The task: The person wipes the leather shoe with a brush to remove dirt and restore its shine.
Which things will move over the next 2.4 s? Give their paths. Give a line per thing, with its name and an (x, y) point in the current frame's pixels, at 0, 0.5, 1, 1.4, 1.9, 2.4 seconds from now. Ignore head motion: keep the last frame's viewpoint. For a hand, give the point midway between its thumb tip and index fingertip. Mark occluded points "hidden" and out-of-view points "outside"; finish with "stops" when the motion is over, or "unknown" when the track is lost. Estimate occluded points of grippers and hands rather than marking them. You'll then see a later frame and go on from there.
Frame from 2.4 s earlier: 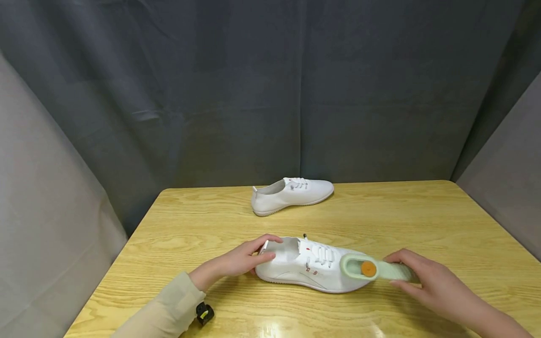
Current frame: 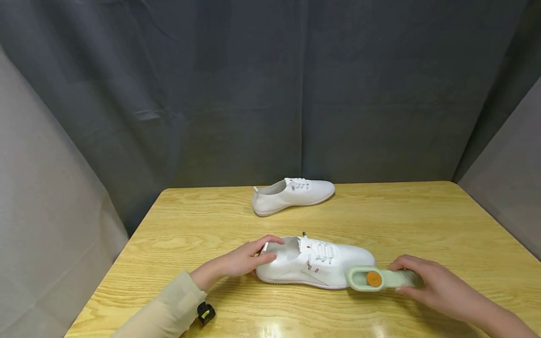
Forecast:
pale green shoe brush: (382, 279) (409, 258) (373, 257) (400, 248) (385, 245) (383, 244)
right hand: (396, 279) (420, 262) (386, 262) (410, 254) (398, 249) (394, 248)

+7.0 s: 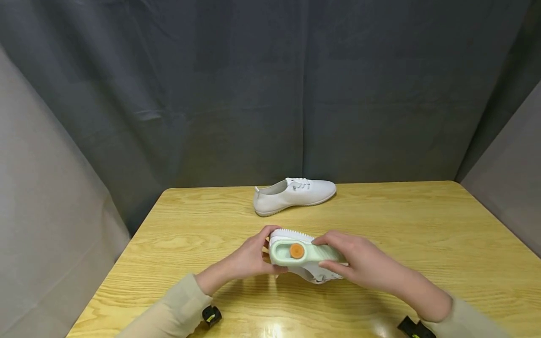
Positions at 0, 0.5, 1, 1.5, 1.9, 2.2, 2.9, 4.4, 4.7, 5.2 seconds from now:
pale green shoe brush: (304, 253) (292, 244) (302, 257) (313, 238) (316, 249) (311, 261) (318, 255) (334, 237) (332, 252) (335, 253)
right hand: (323, 253) (310, 245) (321, 257) (330, 242) (333, 251) (328, 261) (335, 255) (348, 241) (348, 255) (352, 255)

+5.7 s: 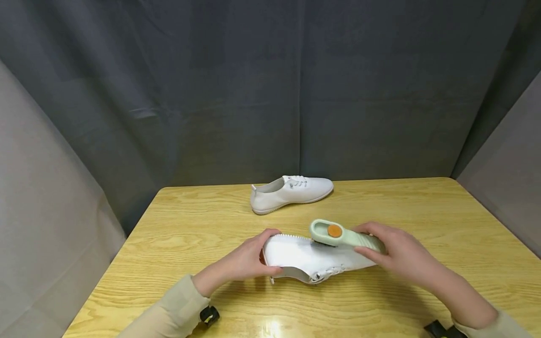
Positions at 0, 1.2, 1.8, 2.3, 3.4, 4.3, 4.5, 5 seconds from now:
pale green shoe brush: (343, 236) (353, 245) (378, 231) (360, 255) (380, 246) (415, 243) (378, 242) (392, 232)
right hand: (357, 240) (368, 250) (391, 236) (377, 258) (394, 253) (426, 249) (393, 247) (404, 238)

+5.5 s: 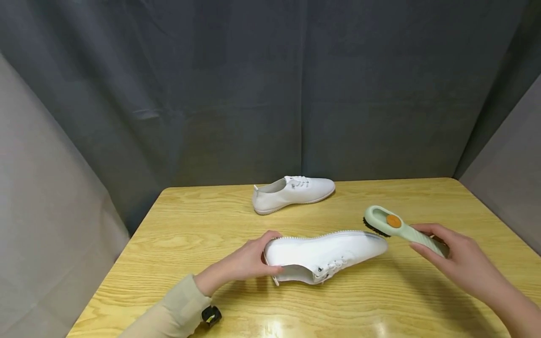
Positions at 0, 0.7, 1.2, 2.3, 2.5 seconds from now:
white leather shoe: (323, 255) (327, 256) (327, 250) (318, 243) (318, 243)
pale green shoe brush: (402, 230) (388, 230) stops
left hand: (292, 251) (294, 248) (300, 248) (295, 228) (294, 235)
right hand: (414, 236) (400, 236) stops

